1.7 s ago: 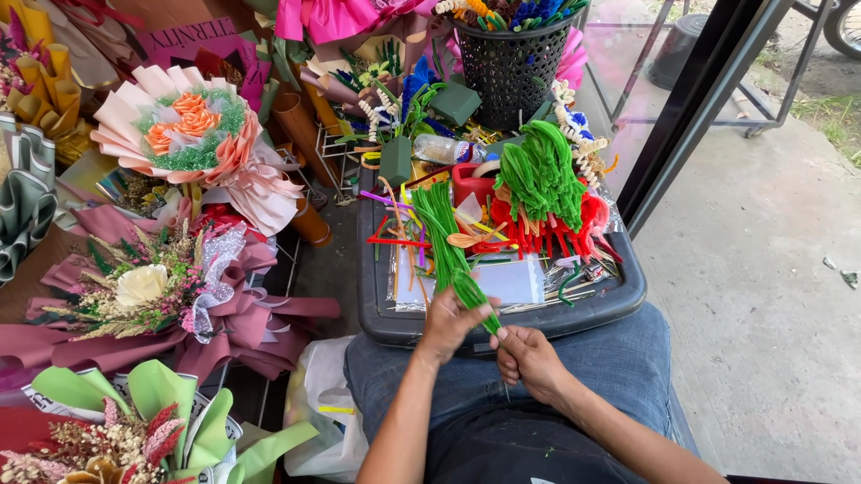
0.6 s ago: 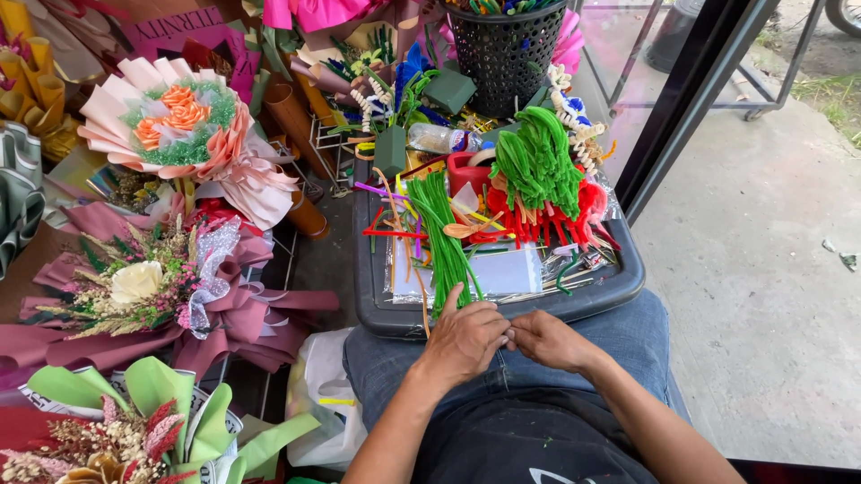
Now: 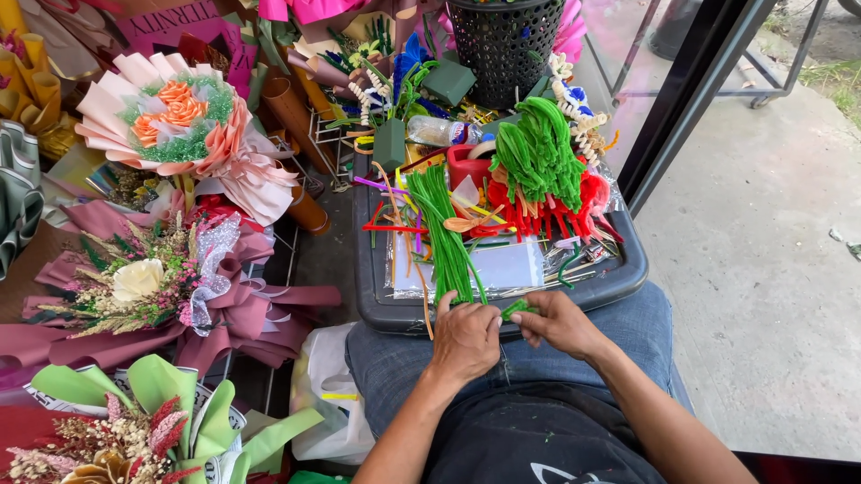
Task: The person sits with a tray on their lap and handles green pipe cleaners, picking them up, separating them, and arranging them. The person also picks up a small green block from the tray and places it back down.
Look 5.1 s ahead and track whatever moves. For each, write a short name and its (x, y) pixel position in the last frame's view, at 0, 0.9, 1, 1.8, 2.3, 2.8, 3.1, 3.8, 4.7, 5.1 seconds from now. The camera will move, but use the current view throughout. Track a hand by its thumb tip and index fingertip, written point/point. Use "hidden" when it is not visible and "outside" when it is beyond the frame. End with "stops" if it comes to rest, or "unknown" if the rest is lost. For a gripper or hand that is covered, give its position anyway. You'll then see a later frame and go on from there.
green pipe cleaner leaf loop: (510, 312) (495, 296) (495, 296) (509, 326) (492, 304) (507, 322) (498, 321) (502, 324) (500, 326) (499, 274)
left hand: (500, 319)/(500, 319) (485, 308)/(486, 302) (484, 308)/(484, 302) (504, 333)/(503, 336) (483, 314)/(486, 310) (497, 323)/(502, 324) (493, 322)/(496, 320) (494, 327)/(496, 325) (495, 332)/(498, 329) (492, 306)/(492, 303)
right hand: (513, 315)/(515, 322) (512, 307)/(513, 306) (511, 311)/(508, 308) (502, 319)/(500, 320) (490, 315)/(488, 318) (509, 312)/(508, 322) (501, 318)/(499, 321) (499, 332)/(506, 324) (502, 328)/(501, 326) (524, 300)/(526, 304)

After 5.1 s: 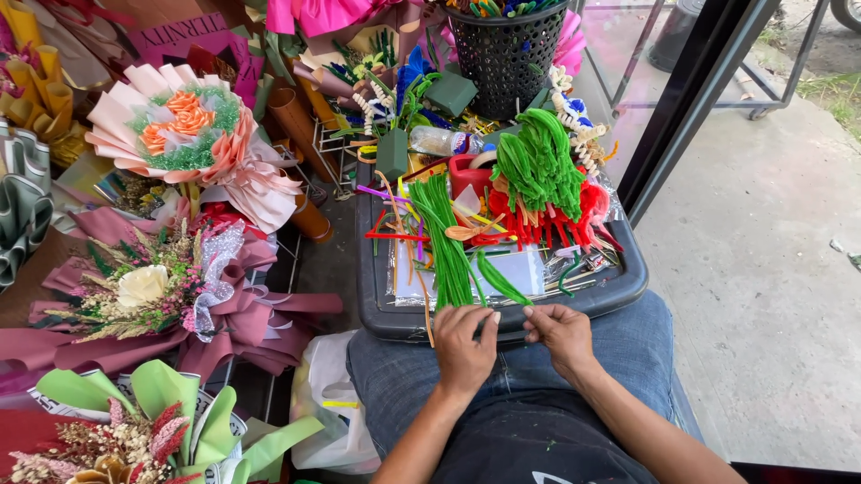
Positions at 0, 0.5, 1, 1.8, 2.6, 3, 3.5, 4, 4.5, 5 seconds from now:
green pipe cleaner leaf loop: (502, 282) (490, 302) (519, 301) (520, 314) (525, 294) (491, 308) (493, 309) (490, 313) (482, 308) (491, 308)
left hand: (495, 314)/(494, 311) (502, 329)/(506, 341) (506, 332)/(498, 350) (501, 334)/(489, 361) (506, 326)/(504, 327) (476, 273)/(482, 287) (481, 286)/(485, 301) (476, 288)/(481, 305) (466, 285)/(471, 298) (490, 289)/(501, 295)
right hand: (526, 309)/(528, 313) (504, 322)/(509, 301) (506, 311)/(509, 321) (516, 299)/(512, 297) (517, 306)/(498, 312) (498, 331)/(496, 353) (498, 318)/(494, 317) (503, 320)/(498, 325) (494, 329)/(497, 348) (500, 322)/(497, 341)

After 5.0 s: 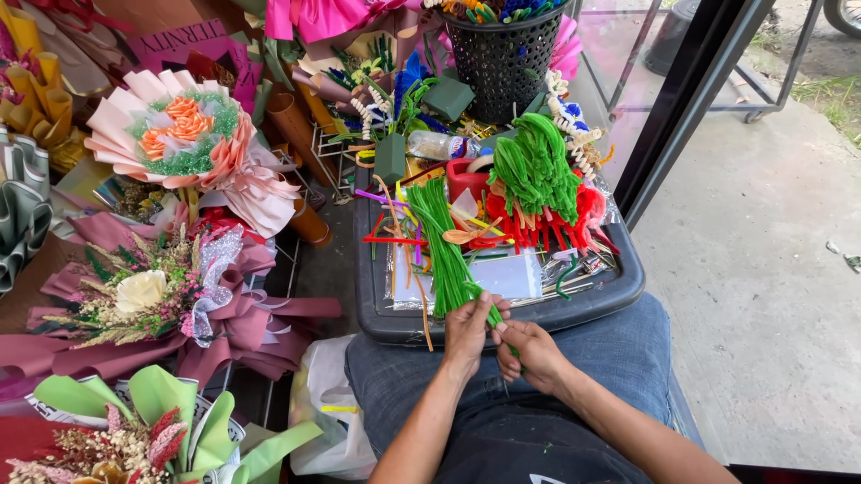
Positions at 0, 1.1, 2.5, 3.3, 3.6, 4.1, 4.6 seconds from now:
green pipe cleaner leaf loop: (488, 309) (487, 305) (482, 306) (486, 290) (488, 294) (500, 288) (486, 286)
left hand: (487, 290)/(498, 296) (498, 297)/(507, 298) (467, 273)/(478, 284) (500, 306)/(486, 333) (508, 317)/(508, 334) (514, 320)/(505, 347) (509, 307)/(507, 335)
right hand: (498, 323)/(495, 342) (502, 318)/(501, 333) (493, 337)/(483, 350) (493, 340)/(485, 348) (496, 341)/(490, 349) (502, 336)/(503, 353) (502, 332)/(504, 350)

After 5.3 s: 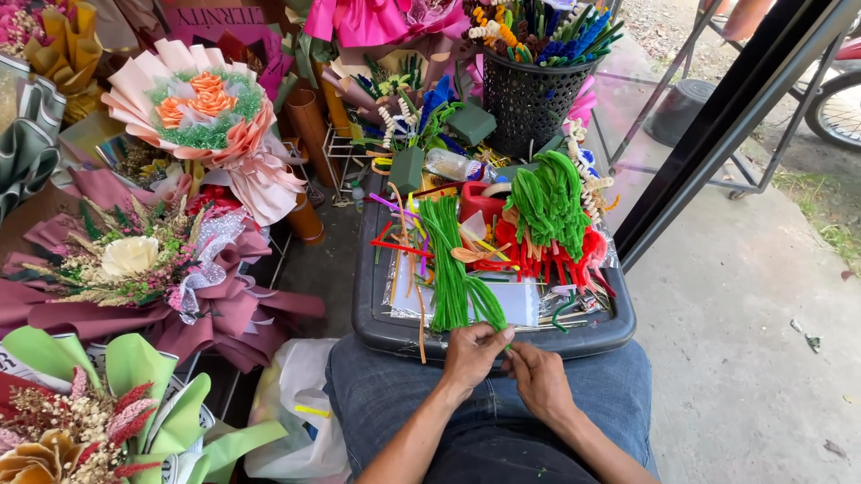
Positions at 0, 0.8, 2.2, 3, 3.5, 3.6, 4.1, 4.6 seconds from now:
green pipe cleaner leaf loop: (486, 304) (491, 309) (480, 319) (476, 327) (484, 325) (483, 324) (511, 322) (513, 320)
left hand: (512, 331)/(490, 354) (509, 334)/(504, 329) (505, 321)/(490, 297) (462, 286)/(461, 280) (483, 294)/(488, 290) (484, 290)/(491, 288) (517, 341)/(519, 353) (509, 343)/(500, 366)
right hand: (510, 352)/(505, 361) (502, 347)/(493, 365) (496, 353)/(489, 374) (490, 356)/(485, 377) (496, 355)/(488, 374) (492, 355)/(485, 375) (505, 347)/(491, 360) (499, 357)/(493, 370)

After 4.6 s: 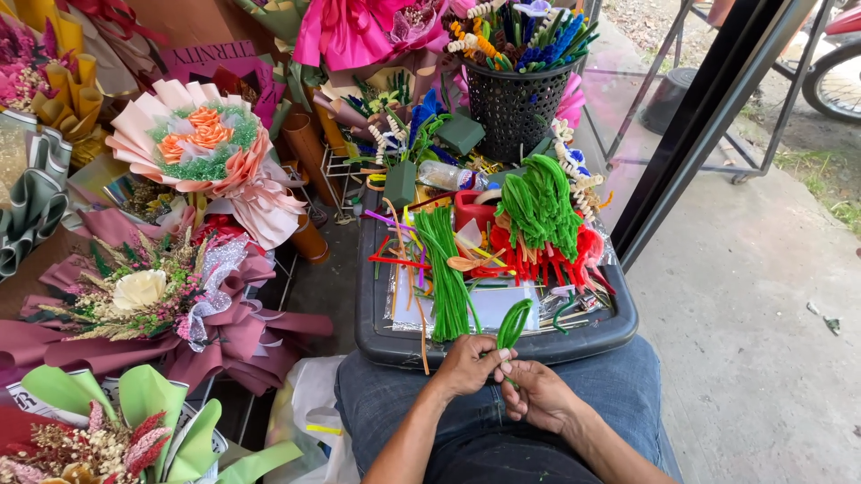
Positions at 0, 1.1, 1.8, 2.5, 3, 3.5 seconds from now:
green pipe cleaner leaf loop: (513, 327) (528, 195) hidden hidden hidden hidden
few straight green pipe cleaners: hidden hidden hidden (482, 270) (485, 253) (513, 261)
left hand: (510, 350)/(503, 373) (506, 386)/(509, 389) (507, 391)/(508, 392) (500, 388)/(502, 391) (498, 390)/(501, 389) (475, 308)/(475, 305)
right hand: (502, 365)/(497, 378) (525, 215)/(529, 228) (480, 292)/(489, 292) (487, 276)/(487, 284) (490, 271)/(495, 277) (515, 285)/(515, 289)

